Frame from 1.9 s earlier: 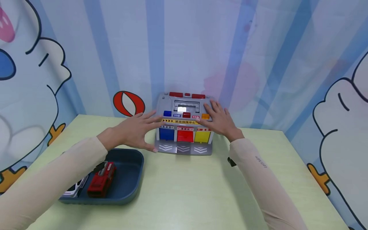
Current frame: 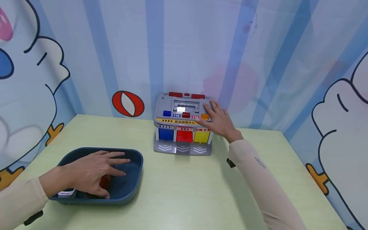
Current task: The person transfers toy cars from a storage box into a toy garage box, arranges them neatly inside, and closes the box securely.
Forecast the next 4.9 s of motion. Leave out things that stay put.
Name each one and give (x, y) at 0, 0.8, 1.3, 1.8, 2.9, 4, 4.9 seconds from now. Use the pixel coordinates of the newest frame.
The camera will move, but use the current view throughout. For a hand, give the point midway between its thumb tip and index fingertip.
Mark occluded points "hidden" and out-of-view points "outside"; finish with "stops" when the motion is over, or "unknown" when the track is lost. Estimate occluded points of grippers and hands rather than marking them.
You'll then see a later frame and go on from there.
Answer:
red toy fire truck: (103, 183) (102, 182) (101, 182) (103, 182) (107, 172) (144, 157) (170, 162)
left hand: (125, 181) (115, 183) (113, 187) (113, 188) (114, 180) (149, 168) (172, 170)

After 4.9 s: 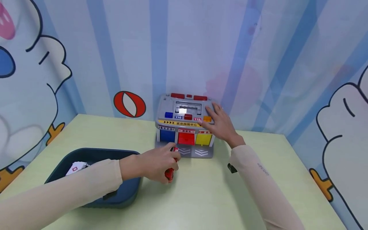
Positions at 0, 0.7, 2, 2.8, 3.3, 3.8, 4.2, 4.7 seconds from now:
red toy fire truck: (171, 165) (179, 165) (186, 159) (186, 153) (185, 148) stops
left hand: (173, 173) (179, 174) (187, 164) (187, 157) (188, 161) (186, 159) stops

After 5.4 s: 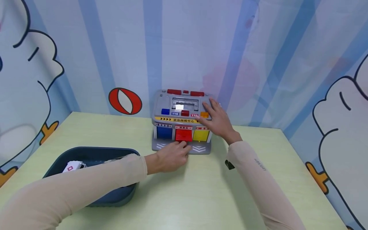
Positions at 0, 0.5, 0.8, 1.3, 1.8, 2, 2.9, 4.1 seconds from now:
left hand: (184, 155) (181, 157) (181, 159) (182, 164) (182, 161) (182, 160) (184, 156) unknown

